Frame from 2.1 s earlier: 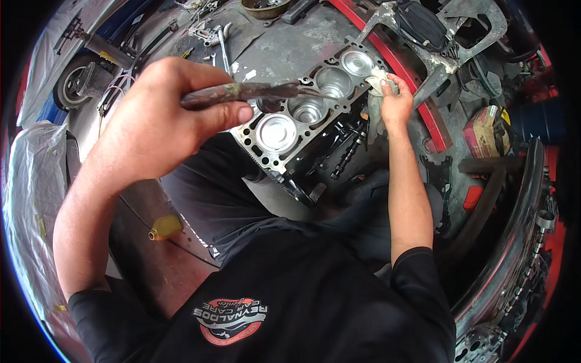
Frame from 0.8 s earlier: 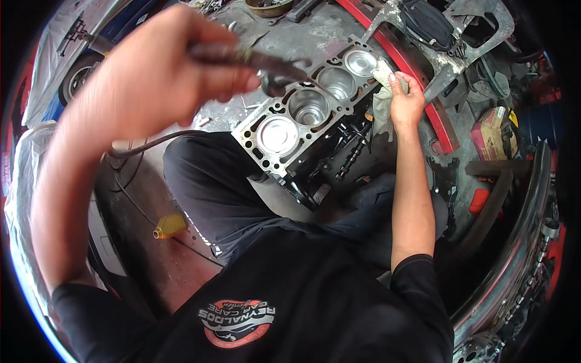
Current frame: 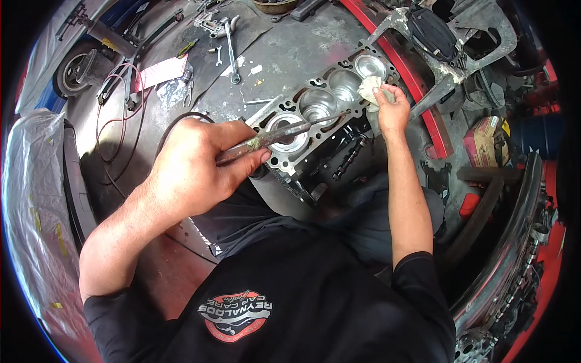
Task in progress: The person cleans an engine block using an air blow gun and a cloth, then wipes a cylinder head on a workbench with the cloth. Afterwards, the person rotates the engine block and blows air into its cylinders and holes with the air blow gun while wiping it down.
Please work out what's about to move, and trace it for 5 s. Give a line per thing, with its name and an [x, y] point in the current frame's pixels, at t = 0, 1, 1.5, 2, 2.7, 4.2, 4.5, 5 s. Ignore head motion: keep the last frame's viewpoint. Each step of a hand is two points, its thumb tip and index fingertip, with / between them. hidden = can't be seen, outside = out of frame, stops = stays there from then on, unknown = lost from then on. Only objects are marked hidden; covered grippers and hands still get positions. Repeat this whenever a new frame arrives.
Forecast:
air blow gun with long nozzle: [277, 136] [381, 51] [271, 57] [262, 69] hidden [294, 74] [308, 73] [165, 137]
white cloth: [371, 90] [368, 92] [365, 93] [360, 92] [367, 91] [408, 88] [404, 86] [395, 90]
left hand: [261, 158]/[251, 144] [388, 50]/[358, 52] [264, 77]/[236, 70] [245, 83]/[227, 81] [277, 14]/[258, 26] [269, 91]/[253, 86] [297, 85]/[276, 79] [172, 149]/[163, 138]
right hand: [375, 89]/[382, 88] [373, 89]/[378, 88] [371, 92]/[377, 90] [356, 97]/[367, 91] [372, 89]/[375, 89] [420, 80]/[418, 80] [416, 80]/[415, 79] [408, 93]/[405, 82]

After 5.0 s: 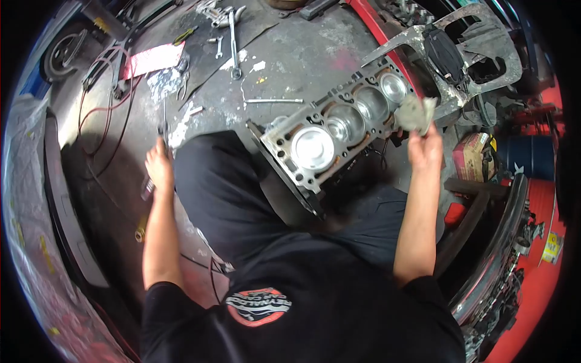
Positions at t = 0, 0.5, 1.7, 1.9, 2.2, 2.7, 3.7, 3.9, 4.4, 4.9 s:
white cloth: [415, 114] [401, 148] [488, 48] [476, 43] [447, 63] [464, 201] [414, 201] [387, 197] [512, 170] hidden
left hand: [169, 149]/[159, 137] [185, 173]/[174, 165] [173, 190]/[162, 188] [179, 207]/[171, 205] [190, 218]/[184, 219] [130, 126]/[130, 124] [436, 201]/[433, 162] [418, 201]/[413, 168] [526, 185]/[500, 149] unknown
right hand: [428, 119]/[425, 107] [399, 141]/[402, 136] [486, 44]/[491, 45] [469, 38]/[472, 37] [445, 66]/[446, 49] [501, 191]/[491, 179] [426, 215]/[410, 174] [412, 182]/[388, 163] [527, 169]/[507, 143] unknown

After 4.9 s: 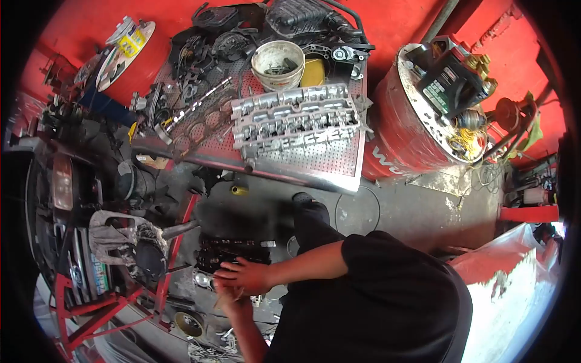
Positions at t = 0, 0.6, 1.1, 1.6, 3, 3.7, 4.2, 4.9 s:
white cloth: [231, 292] [270, 291] [269, 277] [293, 221] [359, 131] [341, 154] [259, 247] [224, 269]
dark gray rag: [362, 111] [358, 103] [355, 80] [360, 79] [360, 79] hidden hidden hidden
left hand: [226, 283]/[221, 270] [263, 270]/[256, 267] [265, 257]/[259, 256] [289, 206]/[284, 210] [331, 128]/[335, 131] [333, 165]/[321, 151] [265, 267]/[245, 262] [227, 285]/[231, 285]
right hand: [241, 299]/[219, 284] [357, 104]/[360, 94] [361, 88]/[365, 84] [356, 112]/[358, 120] [377, 111]/[369, 113] [339, 139]/[336, 145] [251, 249]/[248, 243] [220, 256]/[225, 250]

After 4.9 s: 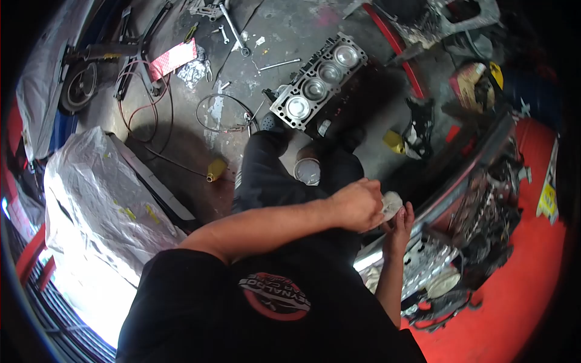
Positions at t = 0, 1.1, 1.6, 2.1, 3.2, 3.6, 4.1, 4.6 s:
white cloth: [390, 206] [361, 125] [343, 157] [278, 115] [256, 113] [271, 103] [248, 70] [288, 82]
four-cylinder engine block: [327, 89] [327, 89] [327, 89] [327, 89] [325, 86] [327, 87] [333, 93] [335, 98]
left hand: [380, 220]/[372, 210] [355, 138]/[349, 137] [341, 153]/[343, 147] [275, 119]/[274, 111] [267, 121]/[264, 112] [272, 110]/[273, 101] [245, 74]/[245, 69] [280, 80]/[284, 78]
right hand: [403, 210]/[399, 201] [393, 134]/[391, 125] [364, 145]/[348, 135] [318, 143]/[321, 130] [310, 109]/[321, 97] [311, 112]/[323, 99] [321, 120]/[320, 113] [327, 126]/[326, 122]

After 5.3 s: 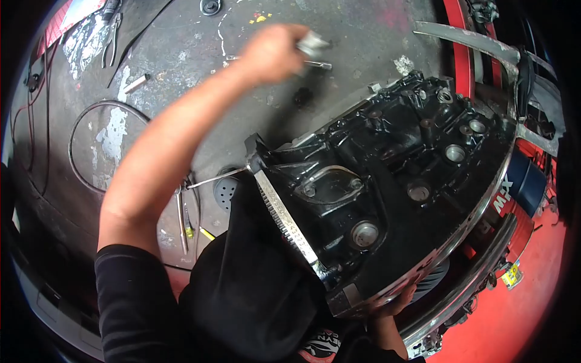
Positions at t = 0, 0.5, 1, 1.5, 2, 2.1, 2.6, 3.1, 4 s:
white cloth: [312, 44] [304, 117] [395, 81] [425, 135] [456, 95] [455, 92] [449, 76] stops
four-cylinder engine block: [390, 186] [390, 190] [393, 189] [403, 189] [399, 187] [401, 189] [404, 188] stops
left hand: [309, 64]/[317, 59] [331, 88]/[341, 88] [377, 96]/[385, 96] [390, 159]/[415, 156] [443, 106]/[448, 107] [453, 107]/[452, 104] [446, 96]/[453, 95] [455, 114]/[452, 108] [443, 112]/[454, 111]
right hand: [411, 296]/[413, 266] [405, 296]/[409, 265] [405, 294]/[390, 266] [403, 293]/[382, 266] [404, 293]/[389, 268] [404, 292]/[389, 267] [407, 294]/[391, 267] [408, 290]/[389, 264] [407, 290]/[385, 263]

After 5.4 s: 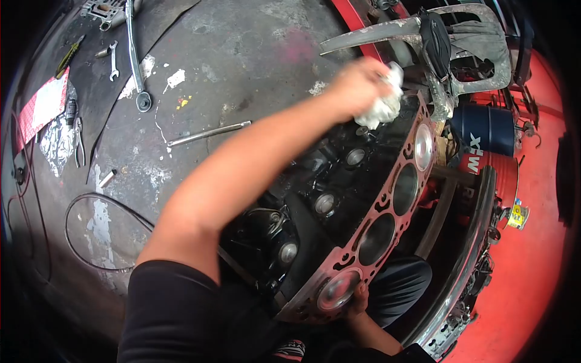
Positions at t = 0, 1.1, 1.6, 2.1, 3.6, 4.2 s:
white cloth: [383, 100] [329, 251] [273, 316] [258, 328] [311, 323] [370, 274]
four-cylinder engine block: [336, 201] [323, 182] [315, 181] [310, 186] stops
left hand: [378, 88]/[383, 79] [332, 253]/[341, 230] [297, 310]/[293, 310] [270, 330]/[253, 319] [303, 348]/[295, 338] [294, 303]/[265, 290]
right hand: [363, 286]/[338, 271] [358, 269]/[374, 234] [372, 286]/[376, 254] [330, 342]/[324, 328] [311, 328]/[311, 324] [354, 284]/[375, 281]

